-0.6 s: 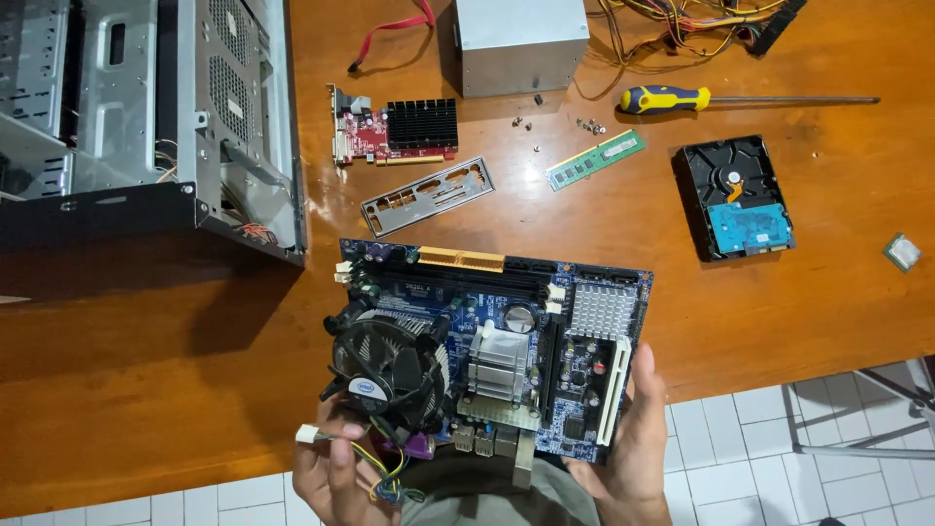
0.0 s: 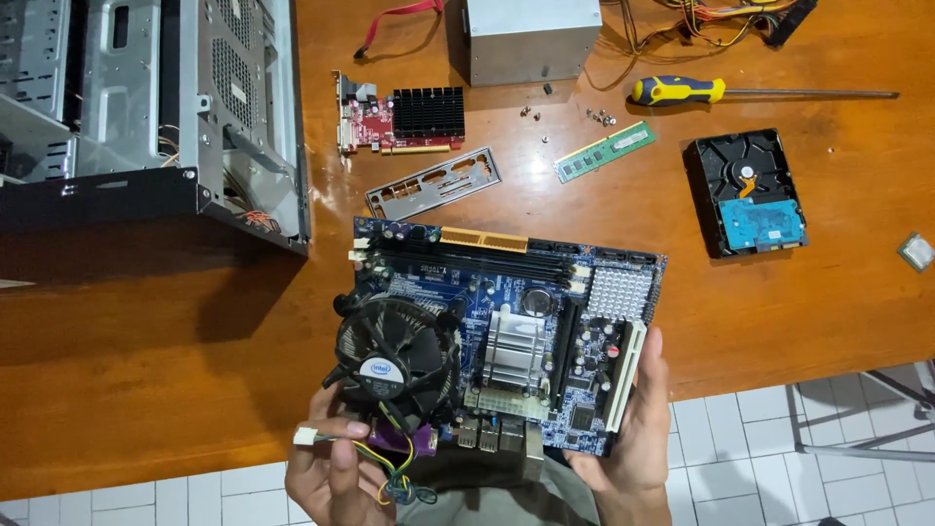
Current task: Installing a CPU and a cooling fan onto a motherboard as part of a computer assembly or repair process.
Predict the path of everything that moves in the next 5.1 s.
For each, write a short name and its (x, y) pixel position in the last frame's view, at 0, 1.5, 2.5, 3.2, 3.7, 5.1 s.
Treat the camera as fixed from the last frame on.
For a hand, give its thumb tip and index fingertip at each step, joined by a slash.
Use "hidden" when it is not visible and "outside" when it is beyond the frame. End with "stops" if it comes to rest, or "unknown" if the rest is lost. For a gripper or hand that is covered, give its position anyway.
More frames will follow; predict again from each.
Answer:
blue motherboard with cooling fan: (500, 343) (518, 322) (524, 321) (531, 323) (503, 319) (548, 314)
left hand: (345, 435)/(357, 422) (405, 523)/(396, 515) outside outside/(493, 503) (477, 495)/(480, 451) outside
right hand: (651, 332)/(578, 290) (663, 323)/(601, 261) (669, 340)/(612, 274) (600, 412)/(653, 322) (641, 323)/(560, 272) (557, 504)/(710, 375)

